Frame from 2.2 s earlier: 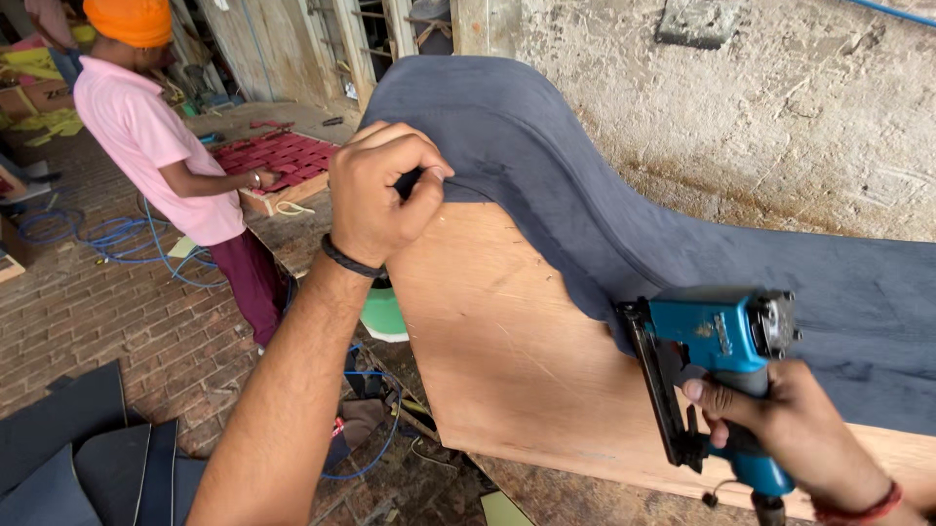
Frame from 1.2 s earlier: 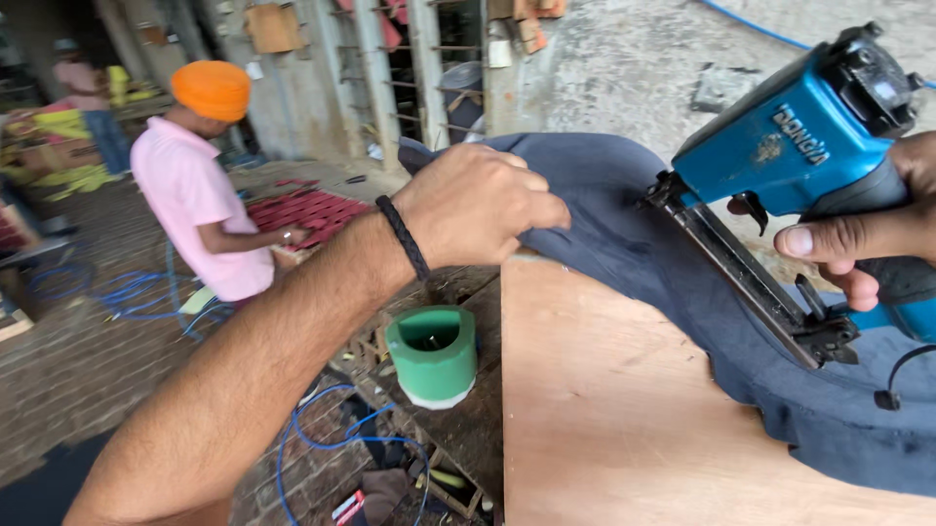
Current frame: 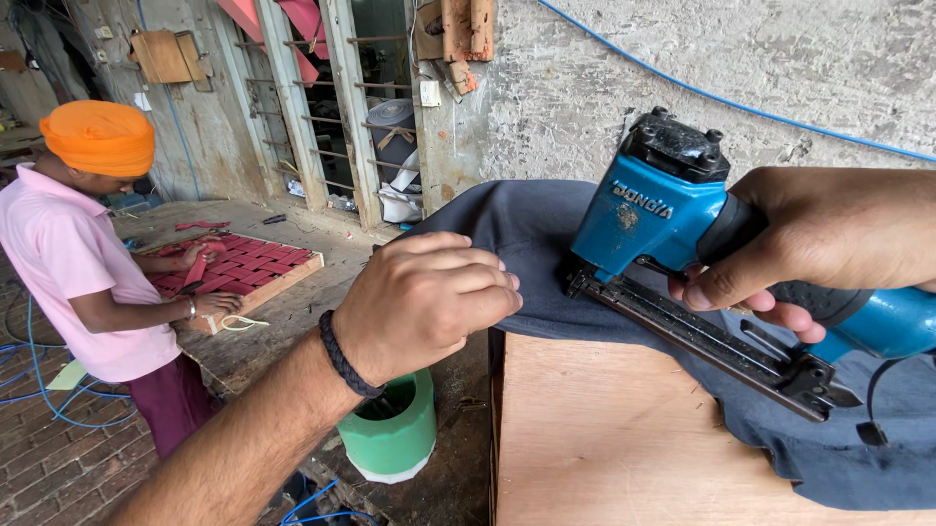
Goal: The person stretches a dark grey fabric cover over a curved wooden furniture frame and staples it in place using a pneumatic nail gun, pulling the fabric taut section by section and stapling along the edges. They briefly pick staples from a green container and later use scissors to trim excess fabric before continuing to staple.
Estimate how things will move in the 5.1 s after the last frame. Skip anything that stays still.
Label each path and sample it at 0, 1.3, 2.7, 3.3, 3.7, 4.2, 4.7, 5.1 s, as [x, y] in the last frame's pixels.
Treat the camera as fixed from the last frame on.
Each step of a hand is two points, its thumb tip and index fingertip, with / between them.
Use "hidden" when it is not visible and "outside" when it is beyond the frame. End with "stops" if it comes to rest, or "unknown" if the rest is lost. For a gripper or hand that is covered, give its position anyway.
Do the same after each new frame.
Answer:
blue pneumatic staple gun: [709, 256] [934, 454] [731, 227] [728, 228] [920, 438] outside outside outside
dark grey fabric cover: [665, 314] [638, 291] [682, 358] [698, 366] [633, 310] [638, 349] [638, 352] [691, 399]
left hand: [505, 297]/[511, 304] [454, 313]/[462, 337] [581, 332]/[550, 274] [589, 336]/[550, 278] [568, 339]/[539, 280] [729, 478]/[713, 418] [740, 502]/[734, 433] outside/[818, 461]
right hand: [682, 314]/[698, 294] [854, 476]/[835, 430] [659, 259]/[691, 269] [656, 263]/[692, 273] [781, 440]/[788, 434] outside outside outside

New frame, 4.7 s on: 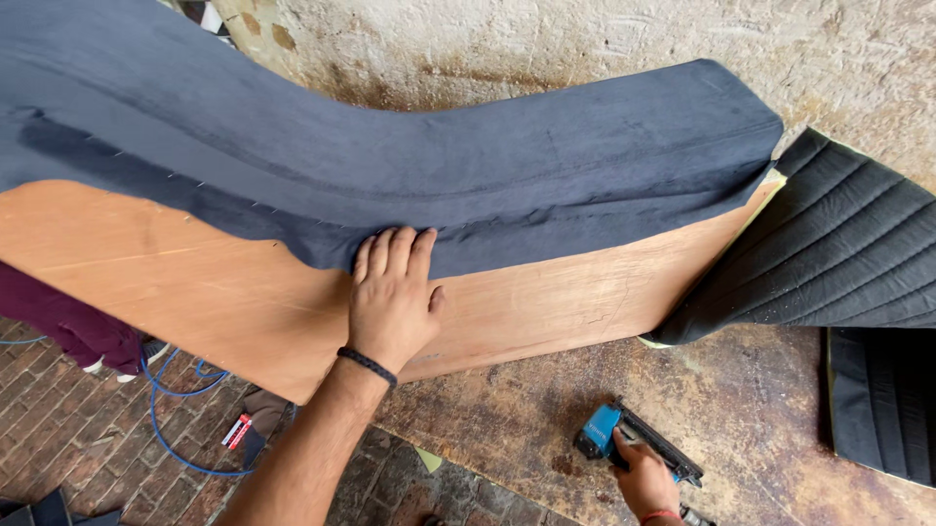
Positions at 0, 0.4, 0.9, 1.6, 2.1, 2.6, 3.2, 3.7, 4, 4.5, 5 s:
blue pneumatic staple gun: [622, 441] [588, 411] [588, 411] [588, 411] [588, 411] [588, 411] [588, 411] [588, 411] [588, 411] [609, 423] [457, 362]
dark grey fabric cover: [380, 168] [422, 205] [483, 208] [406, 179] [406, 179] [406, 179] [406, 179] [387, 189] [413, 194] [407, 192] [394, 184]
left hand: [440, 288]/[427, 229] [516, 300]/[501, 239] [651, 303]/[646, 238] [581, 305]/[574, 263] [436, 414]/[432, 401] [249, 524]/[280, 486] [357, 342]/[371, 327] [369, 261]/[373, 288] [364, 270]/[364, 295] [358, 262]/[357, 291] [379, 269]/[366, 301]
right hand: [610, 466]/[613, 426] [646, 410]/[654, 395] [669, 379]/[671, 366] [617, 362]/[602, 345] [534, 371]/[520, 370] [391, 399]/[358, 409] [432, 251]/[397, 269] [400, 274]/[387, 299] [456, 343]/[460, 355] [607, 450]/[634, 402] [460, 396]/[471, 365]

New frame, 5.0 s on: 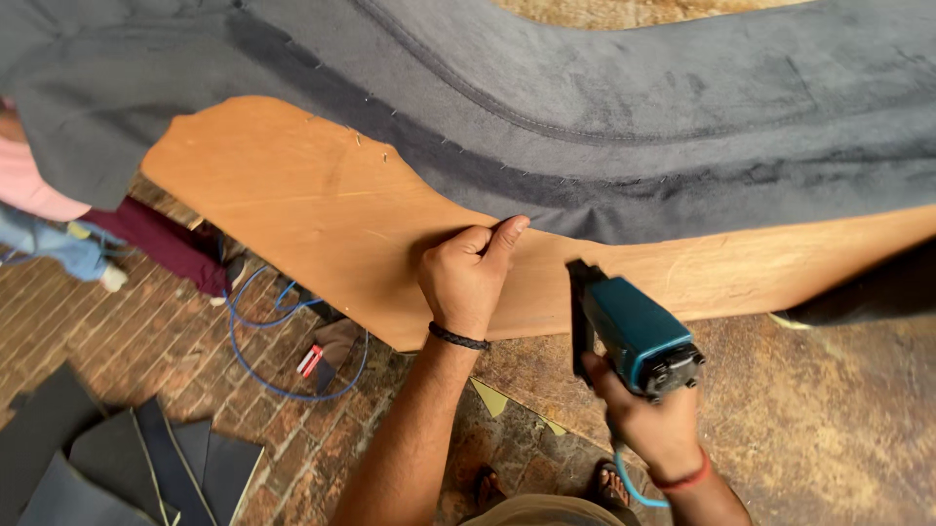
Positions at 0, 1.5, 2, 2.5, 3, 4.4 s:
blue pneumatic staple gun: [632, 339] [693, 317] [711, 333] [931, 345] [870, 298] outside
dark grey fabric cover: [534, 117] [536, 120] [531, 120] [526, 135] [520, 125] [589, 148]
left hand: [521, 220]/[497, 255] [544, 279]/[567, 237] [554, 278]/[571, 232] [723, 238]/[782, 191] [637, 283]/[664, 249] [874, 231]/[904, 193]
right hand: [592, 367]/[605, 334] [621, 330]/[630, 303] [633, 346]/[639, 327] [787, 351]/[801, 328] [727, 319]/[733, 301] outside

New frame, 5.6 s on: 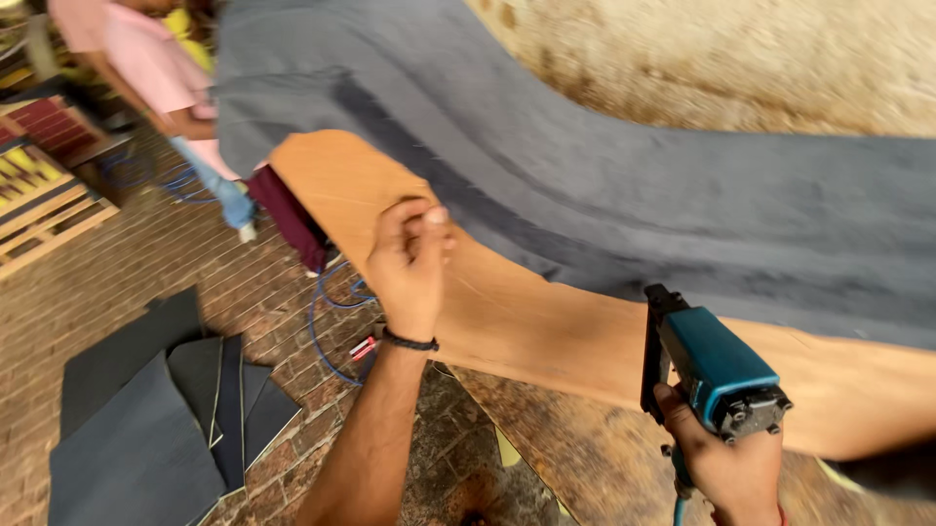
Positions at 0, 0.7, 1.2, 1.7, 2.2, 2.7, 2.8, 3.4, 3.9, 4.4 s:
blue pneumatic staple gun: [709, 373] [524, 301] [559, 327] [550, 326] [483, 304] [453, 317] [456, 321] [437, 266] [455, 270] [400, 272]
dark grey fabric cover: [585, 190] [550, 172] [532, 174] [527, 170] [486, 146] [514, 155] [499, 154] [511, 135] [483, 114] [550, 119]
left hand: [435, 214]/[432, 215] [461, 188]/[434, 209] [421, 171]/[449, 126] [378, 142]/[362, 66] [302, 102]/[309, 74] [346, 134]/[340, 130] [322, 149]/[320, 142] [333, 168]/[327, 168] [296, 158]/[316, 147] [353, 165]/[382, 171]
right hand: [665, 390]/[687, 370] [514, 329]/[528, 296] [519, 344]/[533, 341] [503, 331]/[524, 309] [442, 311]/[452, 317] [414, 319]/[427, 317] [415, 321]/[430, 321] [395, 274]/[420, 266] [411, 277]/[430, 275] [369, 276]/[404, 249]

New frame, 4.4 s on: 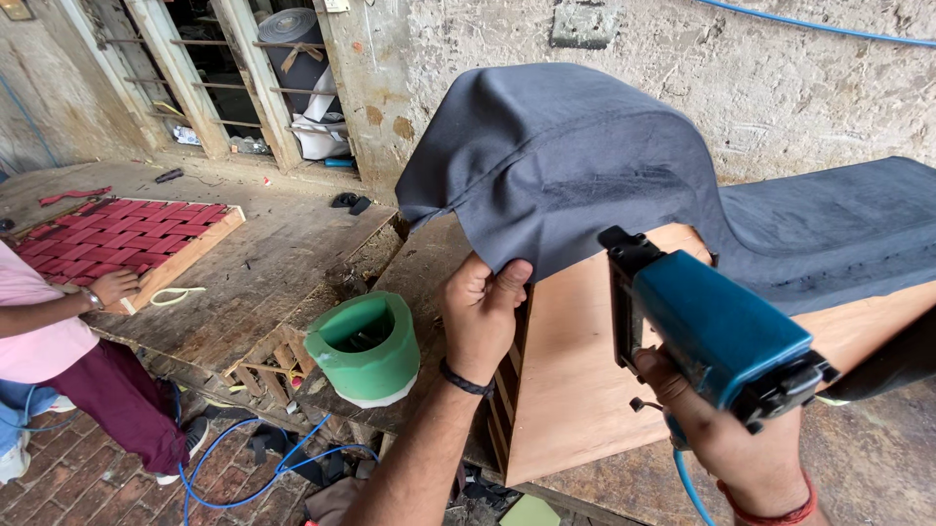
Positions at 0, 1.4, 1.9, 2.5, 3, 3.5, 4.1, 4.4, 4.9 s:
blue pneumatic staple gun: [702, 336] [840, 452] [810, 463] [880, 481] outside outside outside outside outside
dark grey fabric cover: [673, 190] [707, 233] [707, 233] [707, 233] [682, 271] [703, 262] [684, 264] [672, 264] [670, 263]
left hand: [525, 267]/[521, 269] [519, 330]/[486, 325] [665, 477]/[666, 478] [715, 411]/[719, 390] [824, 285]/[777, 225] [928, 250]/[927, 203] [900, 238]/[891, 194] stops
right hand: [645, 359]/[670, 319] [771, 447]/[756, 410] [754, 465]/[745, 449] [820, 484]/[828, 508] outside outside/[926, 499] outside/[887, 518] outside [918, 226]/[915, 234]

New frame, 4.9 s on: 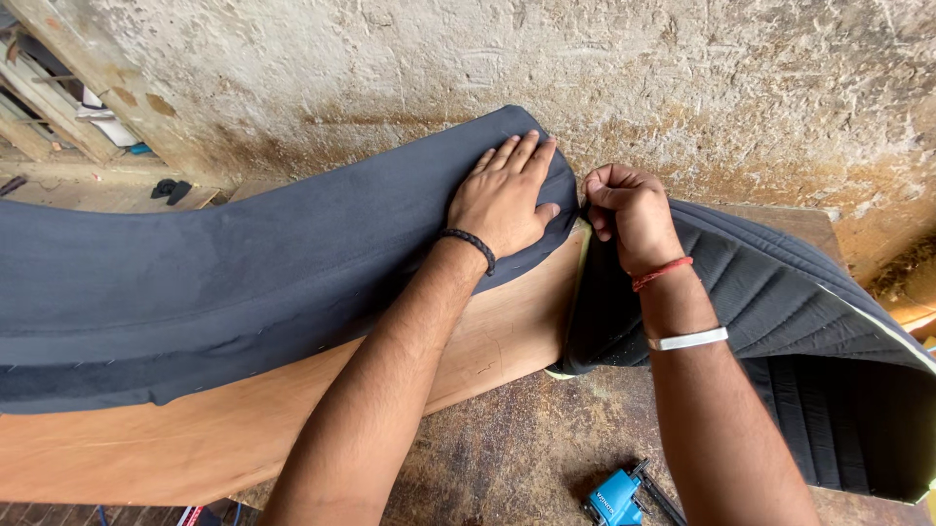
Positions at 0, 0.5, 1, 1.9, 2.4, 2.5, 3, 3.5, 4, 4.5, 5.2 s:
dark grey fabric cover: [263, 278] [264, 278] [248, 275] [212, 250] [214, 241] [213, 239] [240, 215] [121, 198] outside outside outside
curved wooden furniture frame: [278, 416] [278, 416] [278, 416] [278, 416] [170, 439] [167, 429] [267, 366] [235, 368] outside stops
left hand: [551, 208]/[546, 137] [547, 210]/[540, 139] [547, 209]/[543, 140] outside/[159, 509] [76, 464]/[36, 434] [69, 456]/[31, 436] [190, 454]/[148, 470] [181, 474]/[189, 462] outside outside [57, 523]/[39, 492]
right hand: [590, 179]/[586, 191] [601, 154]/[595, 154] [571, 222]/[565, 228] [264, 459]/[262, 464] [310, 365]/[363, 291] [303, 381]/[350, 302] [363, 319]/[414, 238] [266, 341]/[259, 301] outside outside [79, 507]/[38, 506]

